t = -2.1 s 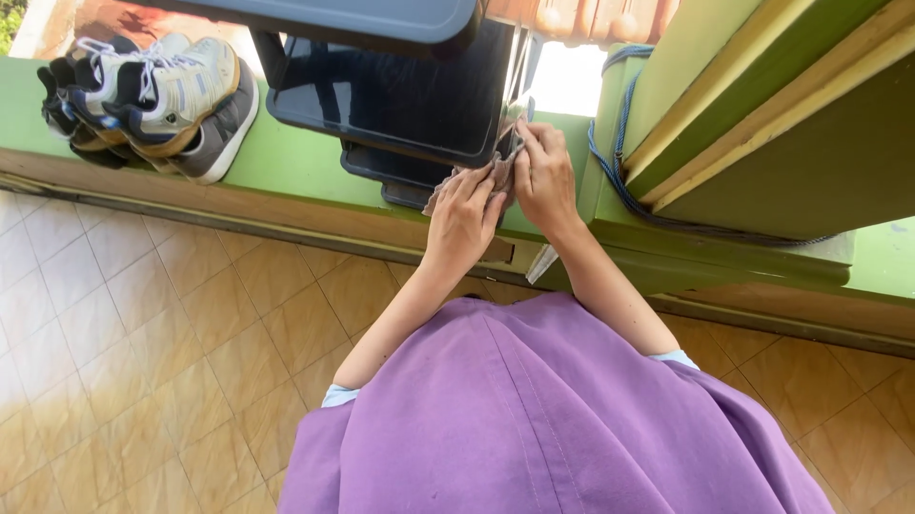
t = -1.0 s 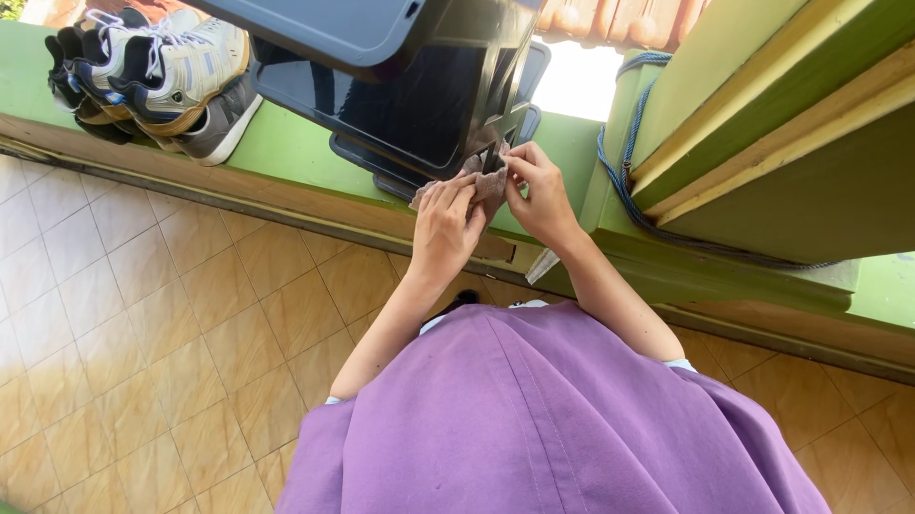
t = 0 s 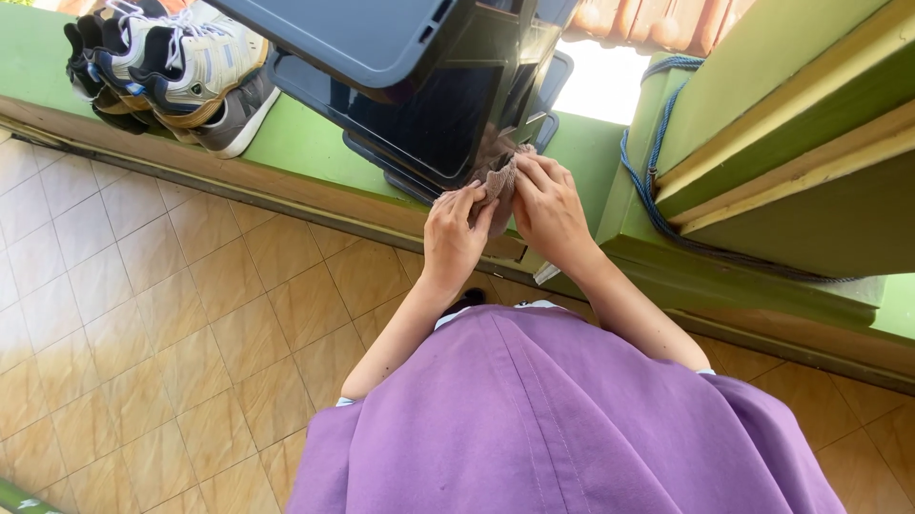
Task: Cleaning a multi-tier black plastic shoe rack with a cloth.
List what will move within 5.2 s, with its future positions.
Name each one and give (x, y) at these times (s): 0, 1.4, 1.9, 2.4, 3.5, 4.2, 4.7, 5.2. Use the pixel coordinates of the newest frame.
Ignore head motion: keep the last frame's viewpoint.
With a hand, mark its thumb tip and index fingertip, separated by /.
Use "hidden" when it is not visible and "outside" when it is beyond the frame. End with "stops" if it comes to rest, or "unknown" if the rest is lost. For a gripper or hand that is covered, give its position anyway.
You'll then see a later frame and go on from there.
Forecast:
black plastic multi-tier shoe rack: (412, 79) (418, 82) (419, 81) (423, 84) stops
grey-brown cleaning cloth: (499, 183) (519, 177) (518, 174) (518, 180) (516, 188) (527, 173) (531, 169) (534, 167)
left hand: (494, 202)/(484, 194) (497, 201)/(498, 188) (505, 202)/(500, 193) (505, 203)/(503, 196) (507, 207)/(506, 198) (506, 216)/(507, 203) (505, 221)/(512, 200) (505, 221)/(514, 198)
right hand: (517, 192)/(513, 167) (539, 158)/(547, 128) (541, 149)/(546, 113) (549, 153)/(545, 115) (529, 196)/(525, 177) (561, 112)/(540, 111) (560, 108)/(540, 107) (570, 115)/(564, 84)

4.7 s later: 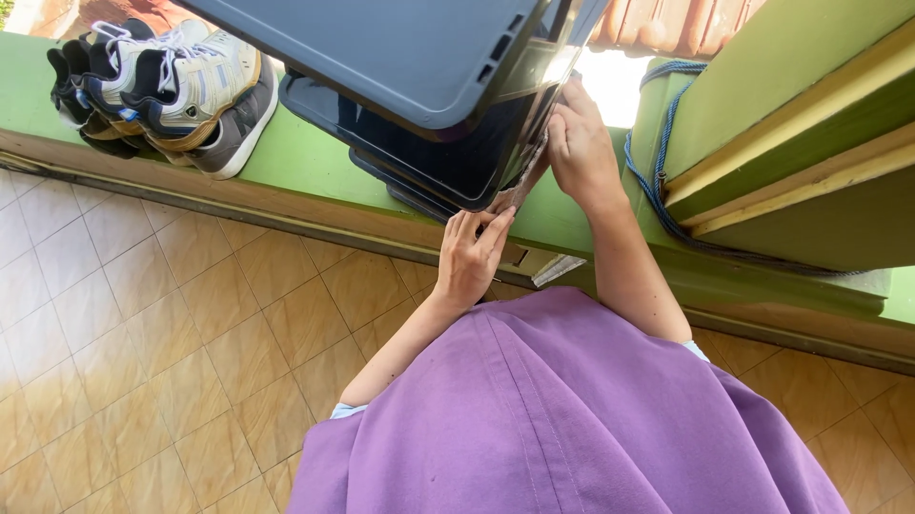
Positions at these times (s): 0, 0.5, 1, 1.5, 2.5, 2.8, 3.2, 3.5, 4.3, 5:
left hand: (504, 227)/(511, 207) (504, 227)/(513, 204) (505, 221)/(511, 203) (472, 211)/(480, 196) (473, 210)/(482, 190) (475, 210)/(481, 191) (472, 213)/(482, 193) (473, 211)/(481, 191) (472, 211)/(480, 193) (467, 215)/(477, 199)
right hand: (557, 113)/(536, 112) (566, 119)/(559, 88) (555, 126)/(537, 112) (545, 155)/(529, 134) (539, 109)/(528, 101) (533, 118)/(526, 105) (526, 123)/(524, 120) (529, 122)/(514, 123) (550, 152)/(540, 128) (557, 147)/(549, 126)

